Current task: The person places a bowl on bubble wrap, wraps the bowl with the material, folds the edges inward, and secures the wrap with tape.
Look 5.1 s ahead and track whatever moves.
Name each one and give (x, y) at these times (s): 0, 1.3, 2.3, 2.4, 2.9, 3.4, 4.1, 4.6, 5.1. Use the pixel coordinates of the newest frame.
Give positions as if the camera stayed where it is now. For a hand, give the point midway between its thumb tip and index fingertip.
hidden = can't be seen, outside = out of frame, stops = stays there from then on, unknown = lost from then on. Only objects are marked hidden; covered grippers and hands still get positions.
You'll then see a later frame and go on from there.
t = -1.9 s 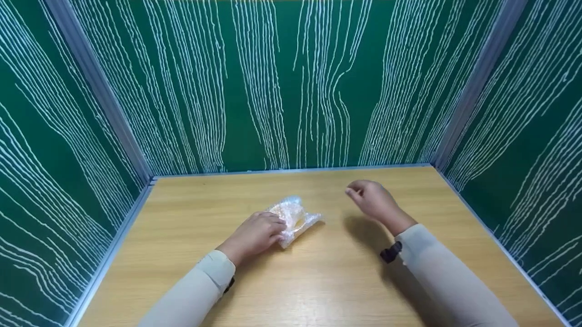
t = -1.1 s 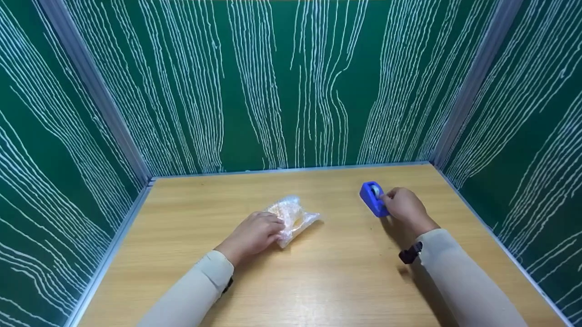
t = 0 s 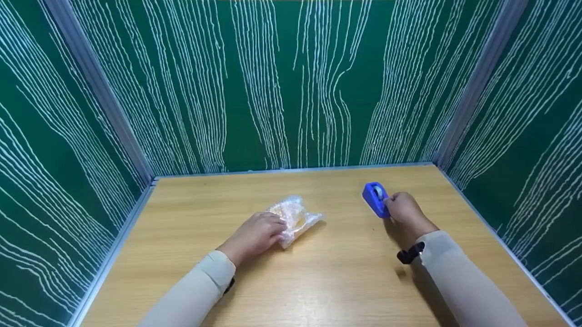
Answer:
right hand: (399, 198) (405, 204) (406, 208) (405, 208) stops

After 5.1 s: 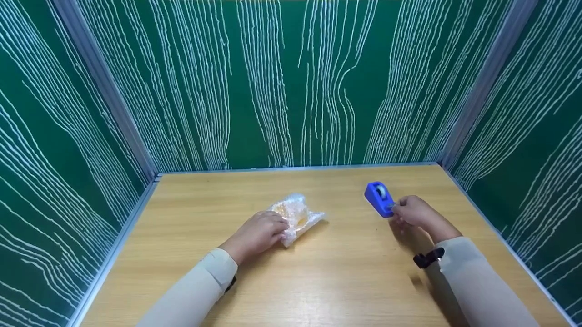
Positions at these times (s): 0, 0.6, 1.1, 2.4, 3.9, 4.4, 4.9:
right hand: (404, 208) (337, 208) (308, 216) (309, 219) (314, 211) (313, 196) (315, 196)

